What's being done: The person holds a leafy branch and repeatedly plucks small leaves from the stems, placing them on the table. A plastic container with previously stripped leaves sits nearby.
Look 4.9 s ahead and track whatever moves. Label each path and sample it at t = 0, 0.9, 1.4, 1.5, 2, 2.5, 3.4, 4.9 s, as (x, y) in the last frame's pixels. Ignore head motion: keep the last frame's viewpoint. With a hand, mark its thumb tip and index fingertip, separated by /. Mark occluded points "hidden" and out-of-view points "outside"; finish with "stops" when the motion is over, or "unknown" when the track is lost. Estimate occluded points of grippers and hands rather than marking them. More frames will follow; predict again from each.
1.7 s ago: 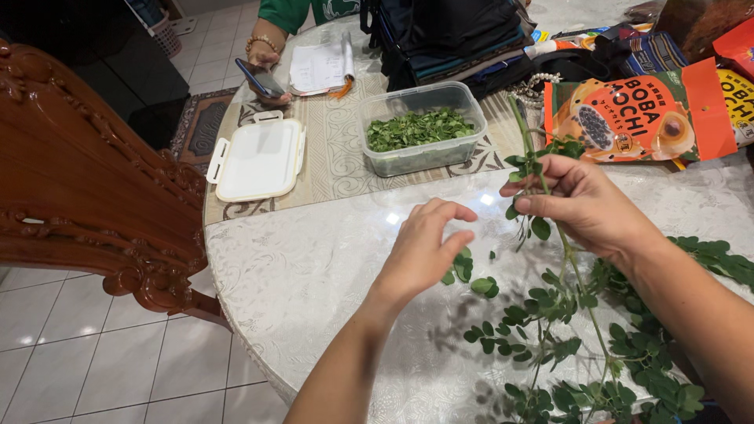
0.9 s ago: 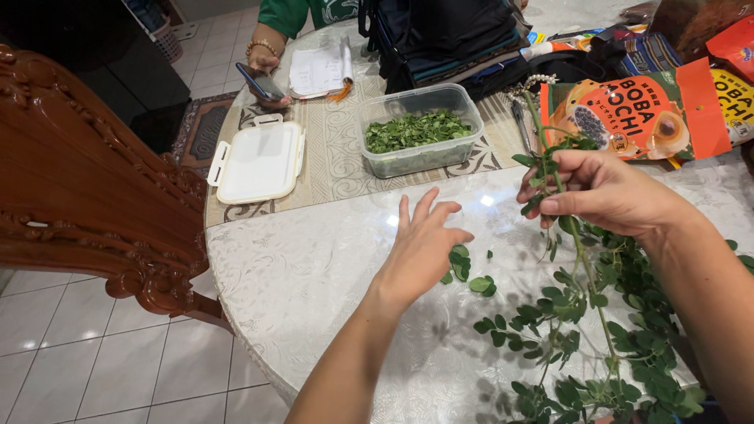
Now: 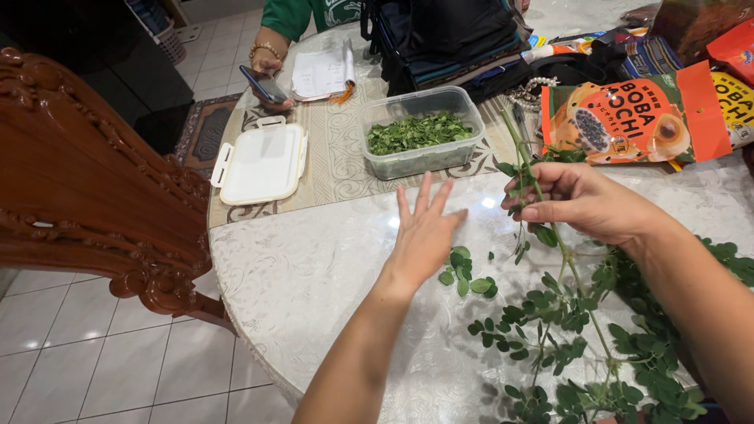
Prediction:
left hand: (438, 232)/(466, 211) (475, 242)/(476, 208) (495, 242)/(501, 219) (494, 238)/(498, 217) (488, 227)/(486, 212) (475, 223)/(474, 196) (483, 224)/(482, 221) (492, 228)/(489, 227)
right hand: (529, 213)/(509, 192) (528, 205)/(508, 186) (528, 200)/(512, 176) (524, 202)/(504, 177) (507, 227)/(495, 171) (522, 204)/(514, 161) stops

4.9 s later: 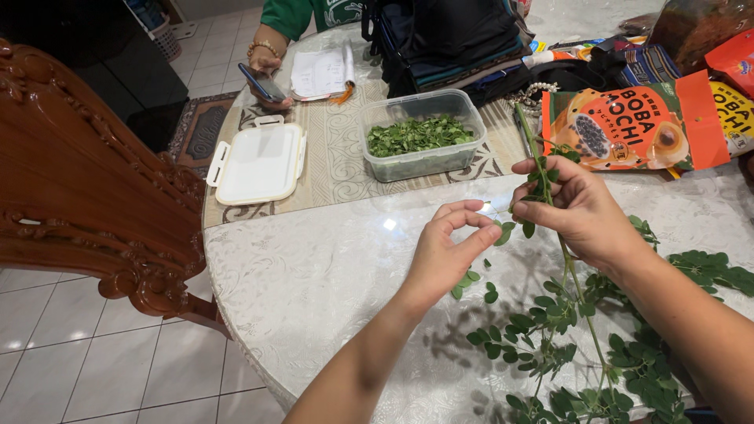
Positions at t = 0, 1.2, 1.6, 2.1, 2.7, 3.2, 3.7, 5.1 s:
leafy green branch: (580, 294) (595, 287) (613, 287) (611, 286) (594, 292) (593, 296) (595, 298) (581, 290)
left hand: (494, 233)/(491, 232) (455, 263)/(455, 260) (489, 294)/(480, 238) (469, 252)/(472, 252) (414, 242)/(445, 216) (424, 219)/(440, 206) (454, 210)/(467, 201) (494, 237)/(490, 208)
right hand: (522, 207)/(517, 170) (555, 210)/(539, 170) (595, 203)/(567, 152) (590, 198)/(563, 150) (546, 220)/(524, 177) (542, 221)/(521, 177) (533, 222)/(518, 179) (528, 210)/(524, 178)

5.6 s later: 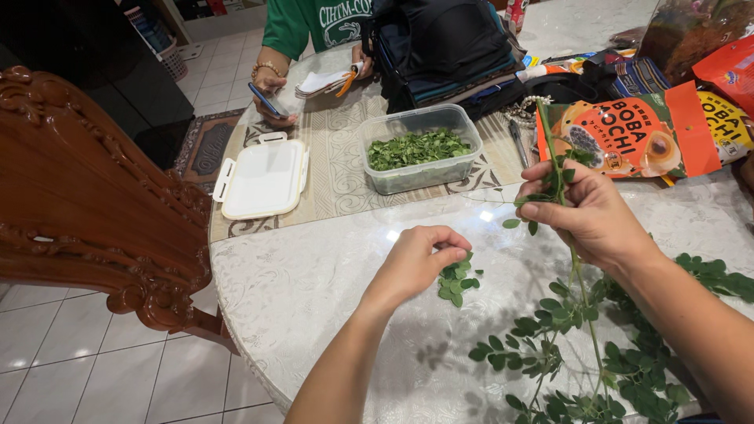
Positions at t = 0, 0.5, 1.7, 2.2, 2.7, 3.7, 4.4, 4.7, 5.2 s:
leafy green branch: (584, 294) (575, 302) (575, 306) (572, 312) (575, 312) (574, 313) (572, 314) (572, 314) (587, 307)
left hand: (463, 255)/(465, 248) (485, 237)/(493, 243) (484, 271)/(465, 222) (476, 235)/(475, 231) (471, 246)/(467, 251) (485, 249)/(485, 223) (489, 253)/(493, 248) (480, 247)/(482, 245) (469, 244)/(470, 243)
right hand: (532, 209)/(528, 176) (518, 227)/(511, 193) (514, 229)/(505, 196) (511, 226)/(496, 200) (514, 221)/(507, 211) (518, 224)/(507, 217) (518, 223)/(505, 219) (518, 230)/(501, 225) (510, 234)/(508, 231)

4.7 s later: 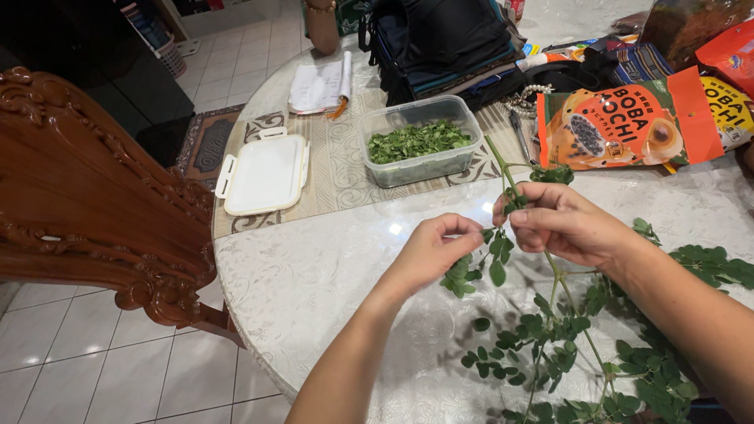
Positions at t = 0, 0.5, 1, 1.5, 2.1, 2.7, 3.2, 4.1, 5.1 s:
leafy green branch: (569, 302) (584, 295) (585, 296) (584, 305) stops
left hand: (477, 238)/(479, 236) (466, 235)/(467, 233) (468, 235)/(466, 237) (461, 236)/(460, 238) (447, 265)/(444, 249) (466, 284)/(444, 205) (463, 268)/(461, 259) (474, 239)/(467, 238) (488, 243)/(483, 237)
right hand: (515, 220)/(498, 215) (507, 224)/(506, 221) (504, 226)/(505, 224) (506, 227)/(505, 220) (516, 222)/(512, 214) (518, 229)/(511, 218) (516, 228)/(511, 218) (512, 227)/(508, 220) (509, 234)/(505, 225)

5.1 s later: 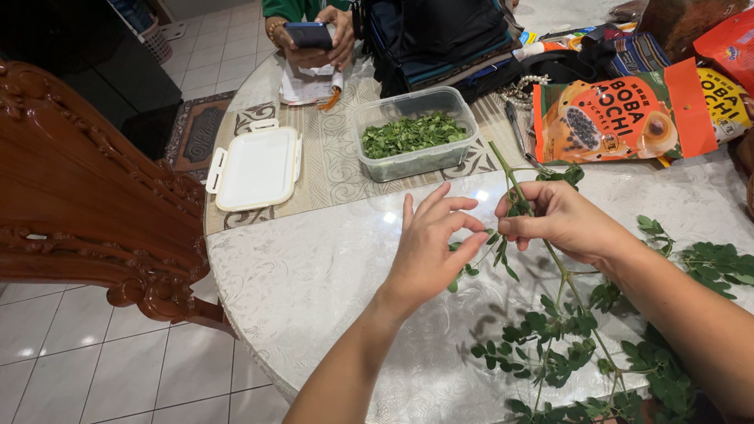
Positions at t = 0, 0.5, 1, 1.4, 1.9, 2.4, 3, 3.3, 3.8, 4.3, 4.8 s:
small green leaf: (490, 232) (485, 230) (464, 225) hidden hidden hidden hidden hidden hidden hidden hidden
small green leaf: hidden hidden (491, 238) (493, 240) (494, 238) (489, 235) (468, 237) hidden hidden hidden hidden
left hand: (484, 240)/(478, 233) (476, 235)/(473, 234) (456, 228)/(452, 231) (457, 244)/(453, 234) (490, 251)/(484, 240) (481, 240)/(476, 237) (462, 238)/(455, 239) (466, 257)/(467, 243) (492, 260)/(487, 248) (496, 258)/(490, 251) (487, 249)/(479, 247)

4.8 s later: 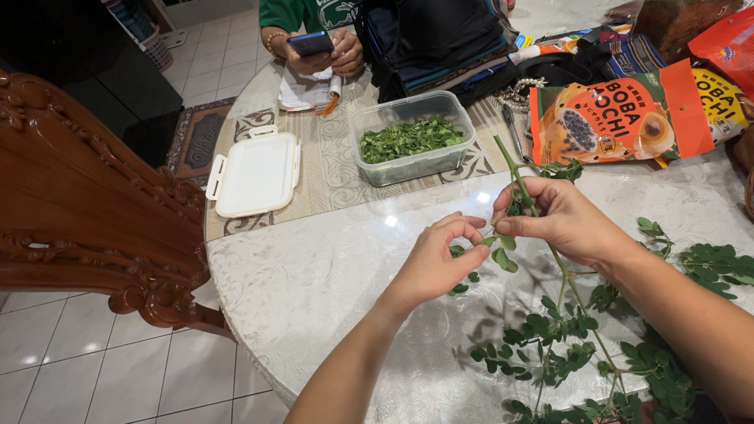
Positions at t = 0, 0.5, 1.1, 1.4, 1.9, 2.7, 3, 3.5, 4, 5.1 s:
left hand: (486, 251)/(478, 249) (490, 251)/(484, 244) (485, 248)/(478, 244) (482, 250)/(472, 250) (474, 251)/(468, 250) (493, 257)/(489, 248) (489, 257)/(483, 252) (471, 255)/(466, 254) (483, 270)/(475, 242) (496, 258)/(488, 257)
right hand: (503, 226)/(498, 211) (501, 228)/(497, 213) (500, 227)/(496, 210) (505, 219)/(502, 204) (508, 217)/(505, 199) (505, 220)/(501, 203) (504, 222)/(501, 202) (510, 213)/(508, 195) stops

